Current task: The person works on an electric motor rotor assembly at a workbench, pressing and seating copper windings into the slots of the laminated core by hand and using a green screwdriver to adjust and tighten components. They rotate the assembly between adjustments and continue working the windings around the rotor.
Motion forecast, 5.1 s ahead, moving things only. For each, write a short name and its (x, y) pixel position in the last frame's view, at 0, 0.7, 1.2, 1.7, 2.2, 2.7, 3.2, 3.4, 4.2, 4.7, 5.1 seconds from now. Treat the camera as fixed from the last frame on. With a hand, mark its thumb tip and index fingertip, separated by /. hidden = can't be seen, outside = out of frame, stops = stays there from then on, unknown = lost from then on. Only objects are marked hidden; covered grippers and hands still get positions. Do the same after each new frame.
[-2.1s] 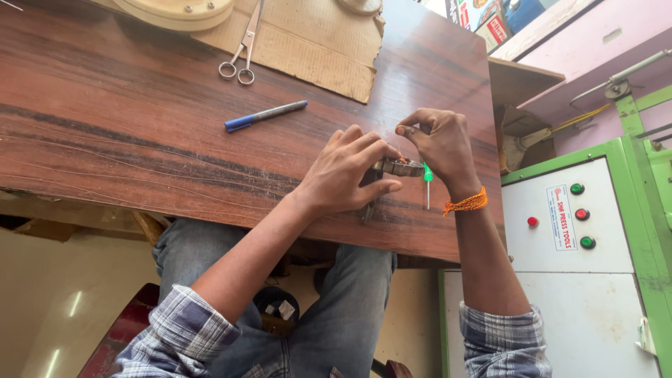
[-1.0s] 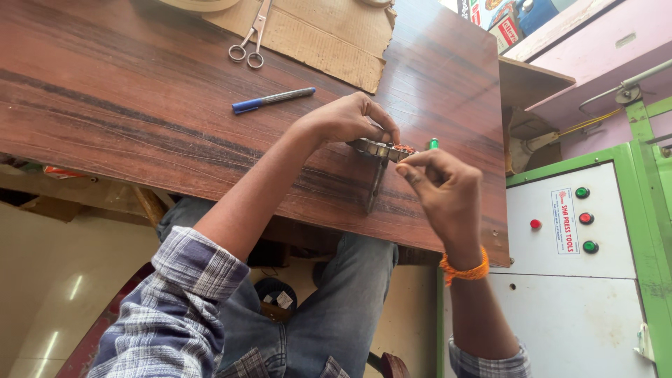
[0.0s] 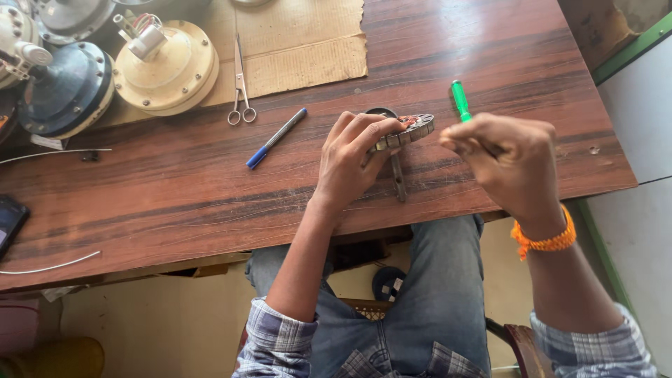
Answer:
motor rotor with copper windings and shaft: (397, 136) (386, 136) (383, 139) (379, 139) (388, 133) (409, 133) (397, 142) (393, 142) (402, 138) (392, 139) (398, 137)
left hand: (393, 149)/(400, 123) (355, 103)/(370, 101) (384, 126)/(387, 113) (379, 129)/(385, 123) (377, 133)/(384, 125) (407, 145)/(412, 117) (398, 152)/(399, 126) (400, 152)/(396, 123) (397, 106)/(385, 86) (395, 127)/(402, 122) (394, 126)/(401, 123)
right hand: (449, 133)/(448, 133) (384, 89)/(385, 89) (391, 113)/(393, 105) (391, 146)/(392, 136) (393, 184)/(392, 181) (439, 173)/(434, 167) (419, 136)/(415, 130) (416, 130)/(411, 123) (401, 92)/(396, 88) (405, 142)/(405, 135) (408, 153)/(405, 148)

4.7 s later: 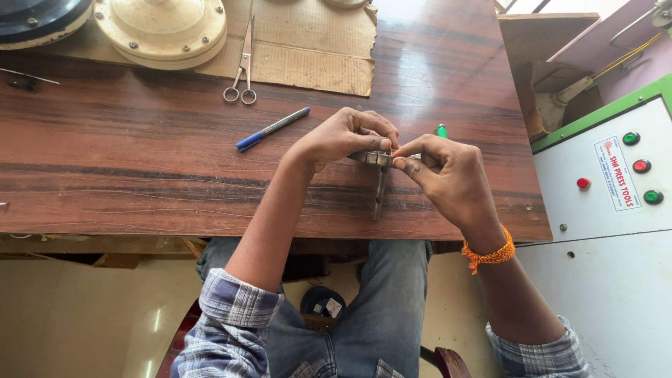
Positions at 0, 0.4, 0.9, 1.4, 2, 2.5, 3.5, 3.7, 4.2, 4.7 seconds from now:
motor rotor with copper windings and shaft: (382, 159) (386, 157) (396, 161) (398, 162) (396, 158) (395, 157) (396, 155) (394, 155) (401, 160) (406, 159)
left hand: (389, 148)/(393, 146) (387, 146)/(391, 146) (392, 179)/(404, 149) (393, 171)/(404, 148) (409, 156)/(398, 121) (395, 144)/(403, 142) (391, 147)/(402, 143) (387, 145)/(397, 142) (398, 170)/(409, 145) (398, 167)/(410, 143)
right hand: (399, 162)/(399, 157) (398, 173)/(397, 168) (404, 205)/(400, 201) (431, 166)/(432, 163) (409, 112)/(407, 110) (419, 143)/(422, 142) (400, 190)/(398, 188) (385, 210)/(378, 207) (443, 202)/(436, 198) (429, 132)/(428, 128)

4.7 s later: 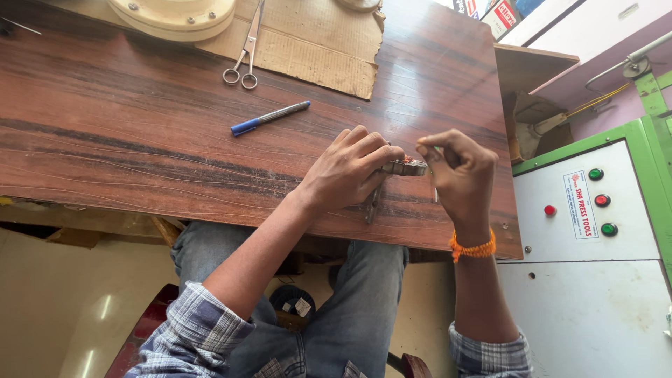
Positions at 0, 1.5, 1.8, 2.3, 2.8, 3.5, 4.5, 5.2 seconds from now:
left hand: (388, 174)/(403, 151) (388, 153)/(397, 154) (392, 184)/(409, 154) (387, 174)/(397, 151) (401, 148)/(391, 147) (389, 156)/(398, 154) (394, 177)/(407, 152) (400, 175)/(409, 152)
right hand: (422, 143)/(422, 139) (380, 202)/(376, 197) (388, 222)/(382, 215) (442, 173)/(447, 174) (412, 124)/(415, 121) (408, 171)/(410, 169) (442, 203)/(443, 200) (427, 151)/(430, 153)

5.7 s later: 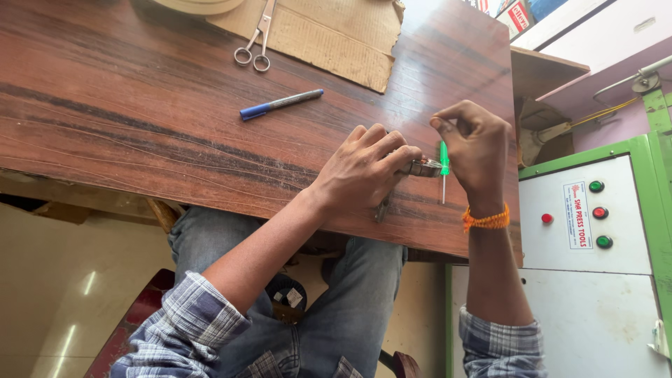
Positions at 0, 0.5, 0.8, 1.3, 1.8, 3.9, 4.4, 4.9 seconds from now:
motor rotor with copper windings and shaft: (414, 168) (401, 161) (396, 161) (397, 159) (392, 159) (375, 157) (381, 158) (387, 158)
left hand: (408, 172)/(417, 150) (407, 144)/(418, 141) (382, 146)/(396, 153) (390, 150)/(403, 153) (398, 148)/(406, 150) (371, 165)/(383, 154) (366, 167)/(375, 155) (363, 165)/(388, 148)
right hand: (436, 118)/(437, 118) (427, 121)/(432, 117) (422, 166)/(425, 165) (410, 182)/(413, 181) (401, 197)/(401, 195) unknown

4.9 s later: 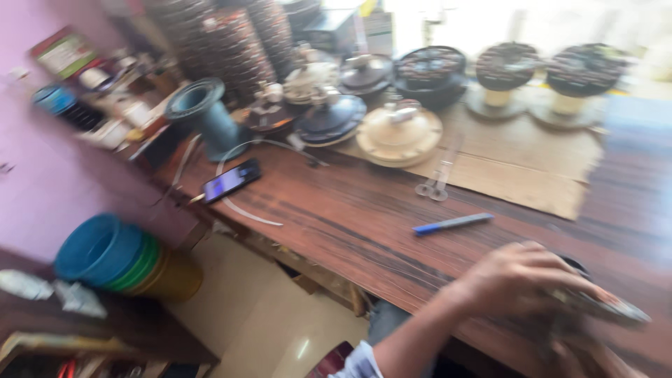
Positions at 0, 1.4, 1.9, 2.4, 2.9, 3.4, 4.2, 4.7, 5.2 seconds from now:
motor rotor with copper windings and shaft: (592, 305) (578, 301) (604, 316) (616, 321) (608, 312) (611, 312) (626, 321) stops
left hand: (557, 307)/(589, 291) (557, 302)/(584, 284) (597, 323)/(623, 300) (611, 328)/(640, 307) (613, 277)/(604, 262) (631, 307)/(646, 302) (624, 341)/(647, 306) (621, 332)/(637, 302) (626, 336)/(644, 305)
right hand: (561, 337)/(576, 328) (596, 373)/(589, 366) outside outside (633, 263)/(645, 264) (653, 306)/(657, 308) outside/(630, 373) outside (662, 271)/(659, 268)

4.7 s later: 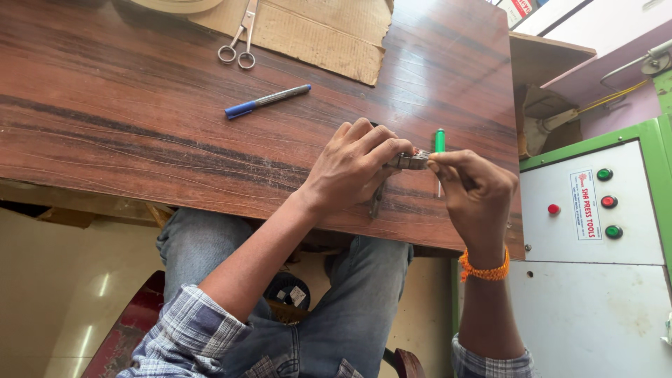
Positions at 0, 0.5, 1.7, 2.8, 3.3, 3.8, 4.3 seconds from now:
motor rotor with copper windings and shaft: (403, 162) (406, 162) (385, 157) (390, 156) (383, 144) stops
left hand: (398, 171)/(410, 145) (401, 173)/(415, 146) (386, 146)/(394, 143) (386, 147)/(395, 144) (190, 95)/(192, 79) outside outside
right hand: (435, 161)/(435, 156) (423, 117)/(421, 115) (418, 167)/(415, 162) (393, 194)/(391, 191) (395, 174)/(395, 174) (383, 174)/(383, 172) (383, 181)/(384, 178)

